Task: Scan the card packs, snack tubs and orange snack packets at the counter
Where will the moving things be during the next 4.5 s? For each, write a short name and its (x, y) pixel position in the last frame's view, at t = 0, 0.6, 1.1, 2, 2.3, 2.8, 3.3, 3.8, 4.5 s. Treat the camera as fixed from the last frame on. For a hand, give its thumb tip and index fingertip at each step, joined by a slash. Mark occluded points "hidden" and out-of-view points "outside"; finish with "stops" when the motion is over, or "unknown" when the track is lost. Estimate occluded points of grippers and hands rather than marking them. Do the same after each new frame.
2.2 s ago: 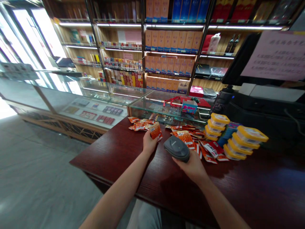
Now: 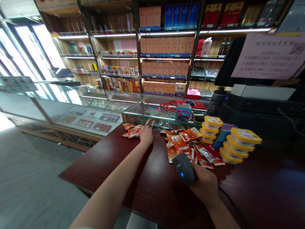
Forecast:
gray handheld barcode scanner: (184, 169) (185, 169) (180, 166) (172, 157) (171, 157) (171, 161) (187, 169) (193, 178) (195, 175)
orange snack packet: (142, 129) (145, 133) (148, 136) (149, 136) (150, 136) (150, 137) (153, 134) (197, 138) (201, 150)
left hand: (152, 132)/(155, 132) (149, 133)/(148, 140) (151, 139)/(137, 131) (153, 142)/(150, 137) (153, 142)/(151, 138) (152, 142)/(150, 139) (154, 138)/(151, 136) (192, 143)/(190, 141) (191, 144)/(192, 145)
right hand: (190, 173)/(187, 167) (190, 173)/(187, 166) (183, 172)/(181, 166) (167, 166)/(168, 163) (168, 167)/(167, 162) (173, 170)/(172, 164) (193, 172)/(191, 165) (199, 177)/(196, 171) (200, 177)/(198, 170)

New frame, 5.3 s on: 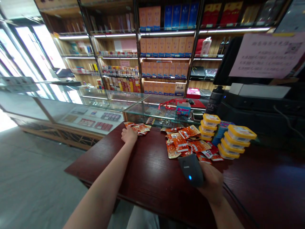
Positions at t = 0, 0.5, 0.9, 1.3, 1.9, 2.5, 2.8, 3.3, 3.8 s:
gray handheld barcode scanner: (192, 170) (190, 170) (190, 170) (187, 169) (175, 152) (171, 153) (176, 170) (189, 180) (191, 179)
orange snack packet: (133, 130) (140, 134) (146, 137) (147, 140) (150, 136) (150, 136) (148, 135) (175, 134) (202, 141)
right hand: (193, 171)/(194, 166) (193, 170)/(193, 166) (193, 170)/(193, 167) (191, 171)/(189, 166) (172, 163)/(172, 155) (166, 163)/(167, 159) (184, 178)/(180, 167) (198, 183)/(193, 174) (199, 183)/(194, 173)

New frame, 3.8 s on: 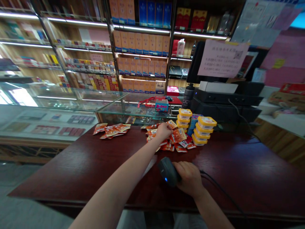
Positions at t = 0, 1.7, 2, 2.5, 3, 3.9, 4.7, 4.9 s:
gray handheld barcode scanner: (169, 172) (171, 171) (171, 172) (171, 173) (168, 166) (156, 150) (167, 173) (168, 173)
orange snack packet: hidden (121, 130) (122, 128) (127, 140) (132, 138) (135, 133) (134, 131) (141, 126)
left hand: (172, 133)/(172, 132) (124, 135)/(123, 132) (120, 127)/(122, 126) (123, 131)/(127, 135) (131, 131)/(135, 133) (141, 139)/(138, 132) (139, 135)/(134, 133) (142, 132)/(140, 130)
right hand: (176, 174)/(172, 166) (179, 172)/(174, 165) (179, 174)/(174, 166) (179, 175)/(173, 167) (174, 171)/(169, 163) (150, 159)/(151, 150) (176, 173)/(170, 168) (175, 173)/(171, 168)

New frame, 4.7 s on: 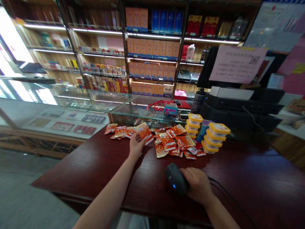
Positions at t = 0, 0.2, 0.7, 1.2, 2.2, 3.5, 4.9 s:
gray handheld barcode scanner: (176, 179) (177, 178) (179, 175) (180, 175) (181, 174) (180, 177) (164, 156)
orange snack packet: (144, 133) (151, 128) (187, 138) (187, 139) (188, 139) hidden hidden
orange snack packet: hidden hidden (137, 130) (137, 130) (137, 130) (134, 134) (138, 138)
left hand: (148, 137)/(143, 135) (152, 135)/(150, 132) (183, 140)/(186, 141) (186, 147)/(187, 139) (188, 144)/(186, 140) (138, 139)/(135, 137) (145, 142)/(141, 139)
right hand: (185, 180)/(179, 174) (184, 180)/(180, 173) (187, 179)/(183, 172) (186, 179)/(182, 171) (187, 178)/(183, 170) (187, 180)/(181, 172) (158, 166)/(159, 160)

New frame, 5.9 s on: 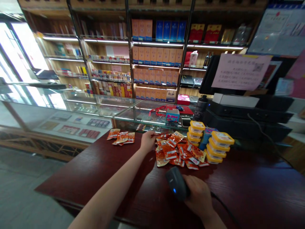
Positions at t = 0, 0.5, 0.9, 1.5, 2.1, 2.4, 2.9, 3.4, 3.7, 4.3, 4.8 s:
gray handheld barcode scanner: (177, 184) (177, 184) (177, 185) (177, 185) (177, 185) (177, 186) (177, 187) (177, 188) (178, 188) (177, 188) (172, 179)
orange snack packet: (161, 136) (169, 138) (169, 139) (170, 140) (166, 140) (169, 138) (166, 139) stops
orange snack packet: (122, 137) (122, 137) (122, 137) (122, 137) (122, 137) (122, 137) (122, 137) (122, 137) (122, 137) (126, 134) (142, 142)
left hand: (157, 137)/(158, 136) (166, 142)/(170, 140) (168, 145)/(169, 138) (166, 141)/(168, 138) (169, 147)/(166, 140) (170, 141)/(167, 138) (170, 145)/(165, 137) (159, 142)/(156, 137) (125, 136)/(124, 136) (127, 140)/(125, 140) (144, 145)/(144, 145)
right hand: (184, 188)/(180, 179) (184, 189)/(180, 179) (184, 189)/(180, 180) (184, 190)/(180, 181) (184, 191)/(179, 182) (183, 191)/(179, 183) (184, 191)/(179, 182) (185, 192)/(179, 183) (185, 192)/(179, 183) (186, 192)/(179, 184) (177, 189)/(172, 180)

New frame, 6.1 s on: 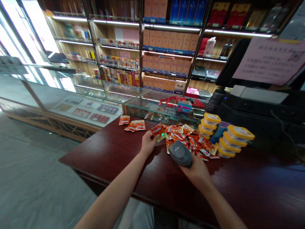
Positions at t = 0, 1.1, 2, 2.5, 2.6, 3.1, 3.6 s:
gray handheld barcode scanner: (181, 154) (190, 166) (190, 167) (191, 170) stops
orange snack packet: (159, 132) (178, 127) (183, 128) (168, 129) stops
orange snack packet: (138, 125) (138, 125) (138, 125) (138, 125) (138, 125) (144, 123) (151, 126)
left hand: (159, 135)/(159, 132) (177, 127)/(175, 129) (185, 128)/(185, 127) (149, 125)/(145, 121) (144, 126)/(138, 123) (143, 129)/(140, 124) (152, 132)/(152, 131)
right hand: (179, 163)/(179, 157) (197, 172)/(193, 165) (198, 173)/(193, 165) (198, 174)/(193, 167) (198, 174)/(193, 167) stops

